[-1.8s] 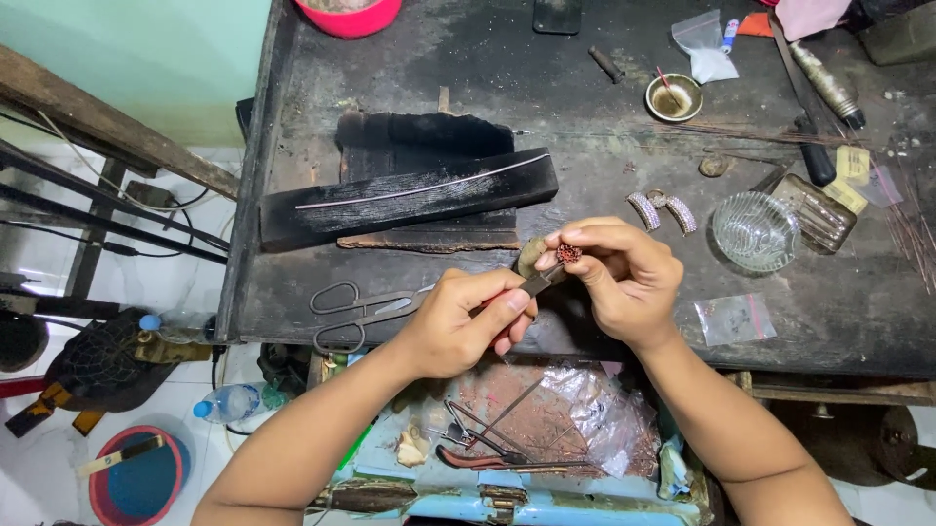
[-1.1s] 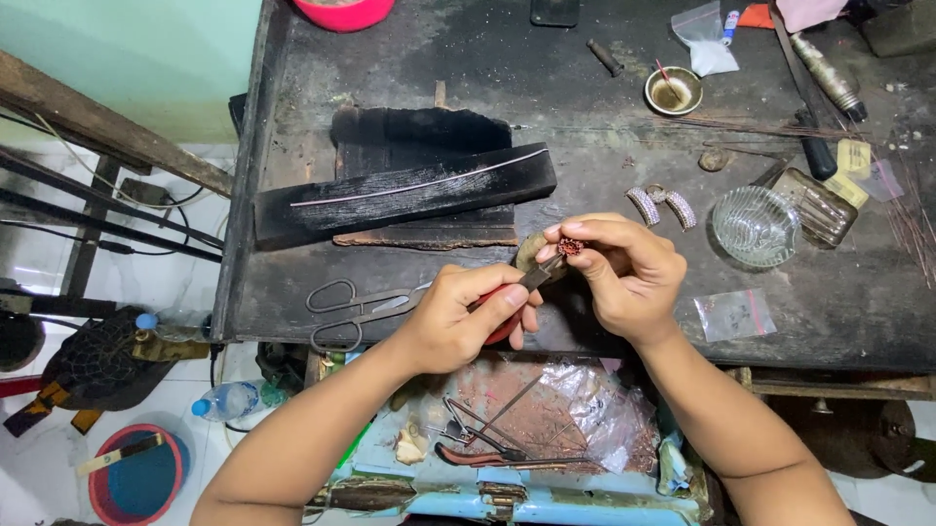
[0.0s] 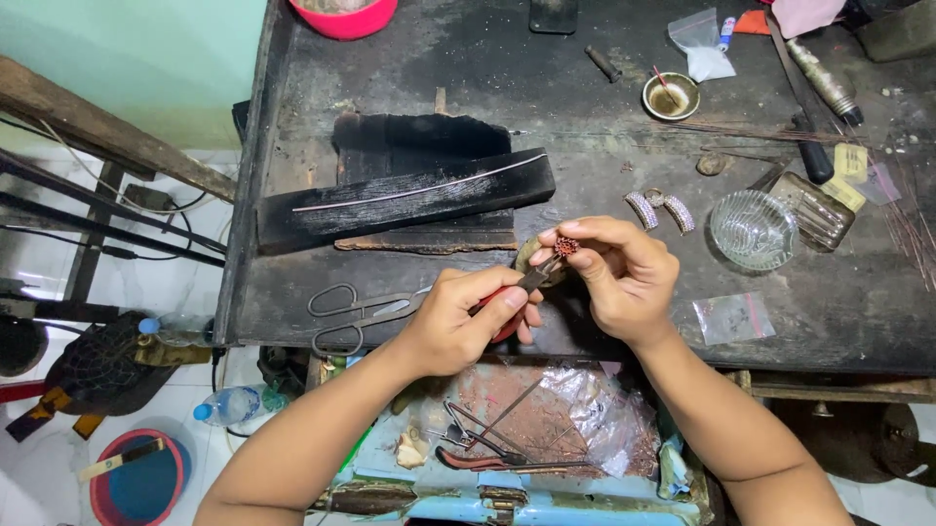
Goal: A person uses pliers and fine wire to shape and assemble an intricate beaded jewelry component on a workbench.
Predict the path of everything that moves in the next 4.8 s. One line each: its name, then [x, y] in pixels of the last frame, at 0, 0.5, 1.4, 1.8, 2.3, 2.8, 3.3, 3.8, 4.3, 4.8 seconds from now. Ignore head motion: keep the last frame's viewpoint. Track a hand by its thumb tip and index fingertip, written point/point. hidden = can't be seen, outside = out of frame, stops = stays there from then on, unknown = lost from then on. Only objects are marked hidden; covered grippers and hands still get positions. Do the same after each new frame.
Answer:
left hand: [524, 291]/[540, 319] [517, 288]/[529, 317] [517, 289]/[532, 313] [519, 288]/[524, 328] [523, 291]/[535, 325] [520, 290]/[522, 333] [519, 289]/[519, 332] [521, 287]/[521, 330] [518, 288]/[531, 317] [516, 288]/[528, 317]

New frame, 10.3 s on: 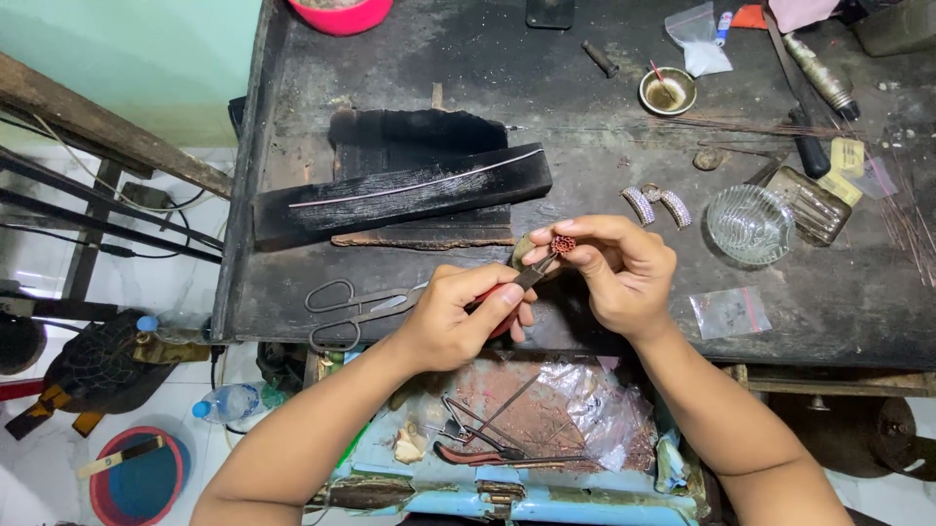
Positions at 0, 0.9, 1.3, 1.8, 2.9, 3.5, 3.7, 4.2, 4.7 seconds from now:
left hand: [518, 289]/[531, 319] [517, 286]/[522, 330] [516, 284]/[528, 315] [517, 285]/[517, 328] [519, 290]/[521, 334] [519, 285]/[514, 330] [519, 285]/[511, 333] [519, 287]/[519, 334] [521, 291]/[523, 338]

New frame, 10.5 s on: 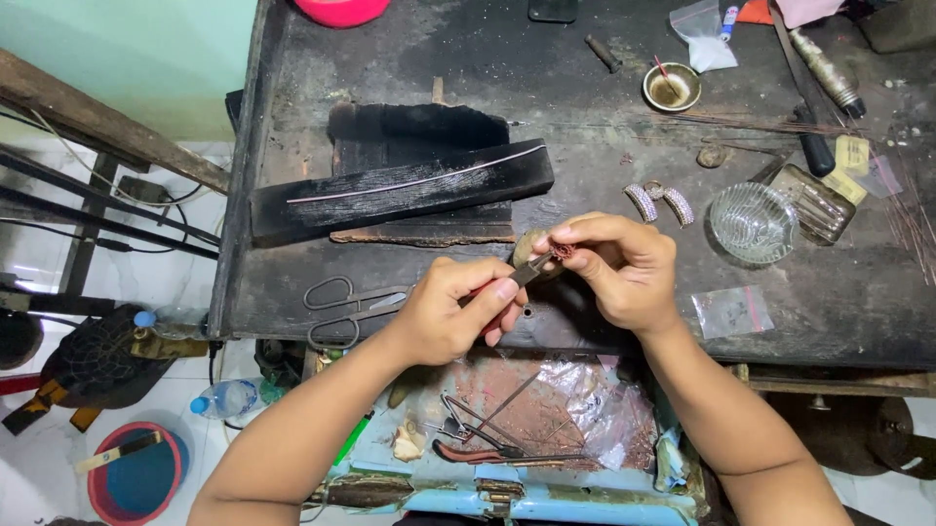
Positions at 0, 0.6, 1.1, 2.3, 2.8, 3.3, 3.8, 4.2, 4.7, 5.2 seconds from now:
red-handled pliers: [512, 282] [515, 283] [511, 279] [515, 284] [518, 283] [513, 286] [520, 304] [537, 359] stops
copper beaded rosette: [562, 250] [565, 245] [561, 252] [562, 251] [564, 251] [567, 249] [573, 249] [575, 253] [668, 256] [598, 397]
left hand: [513, 281]/[515, 322] [517, 284]/[527, 318] [514, 283]/[516, 327] [514, 289]/[524, 322] [517, 285]/[514, 330] [516, 286]/[516, 331] [524, 309]/[529, 343] [531, 365]/[522, 381] [531, 376]/[507, 370] [532, 376]/[509, 371]
right hand: [567, 253]/[557, 236] [577, 243]/[553, 230] [561, 256]/[554, 240] [567, 258]/[571, 242] [567, 255]/[564, 240] [577, 256]/[577, 236] [583, 261]/[588, 240] [582, 267]/[594, 242] [673, 271]/[693, 251] [613, 407]/[601, 386]

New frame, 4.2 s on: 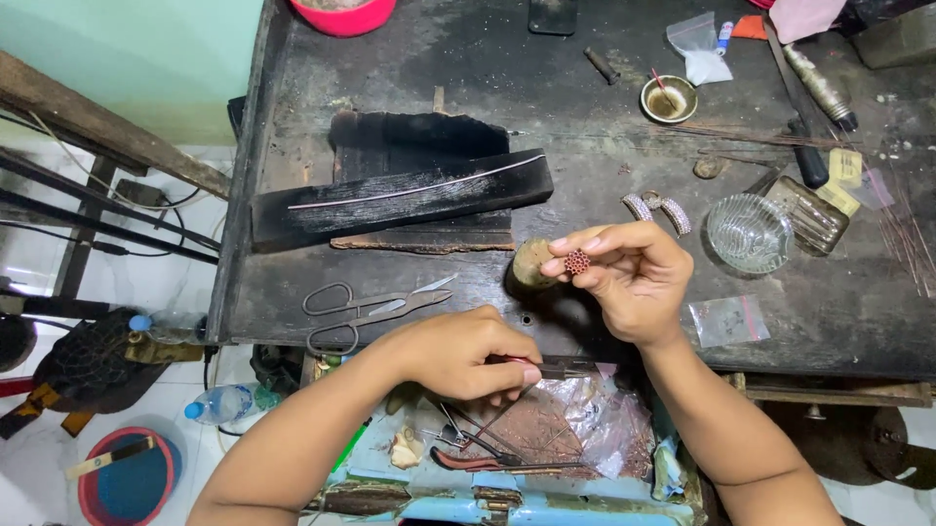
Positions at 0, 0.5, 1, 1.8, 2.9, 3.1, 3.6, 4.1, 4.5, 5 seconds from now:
red-handled pliers: [538, 367] [529, 364] [533, 365] [532, 365] [533, 363] [533, 363] [533, 364] [533, 365] [542, 431] [443, 425]
copper beaded rosette: [576, 262] [669, 266] [598, 405] [595, 288] hidden hidden hidden [622, 263] stops
copper beaded rosette: hidden [575, 285] [575, 285] [575, 285] [575, 285] [575, 285] [576, 272] [585, 249] stops
copper beaded rosette: hidden [595, 276] [595, 276] hidden [592, 275] [586, 267] [594, 246] [602, 226] stops
left hand: [533, 372]/[523, 389] [532, 383]/[508, 378] [533, 384]/[509, 378] [524, 383]/[519, 377] [523, 381]/[525, 376] [524, 381]/[526, 376] [525, 381]/[523, 375] [527, 384]/[517, 378] [517, 436]/[522, 418] [406, 433]/[430, 407]
right hand: [584, 276]/[596, 251] [674, 281]/[693, 261] [613, 415]/[601, 394] [601, 299]/[595, 281] [600, 275]/[603, 254] [589, 272]/[593, 261] [577, 276]/[580, 266] [625, 266]/[623, 254] [646, 304]/[640, 277] [647, 336]/[654, 325]

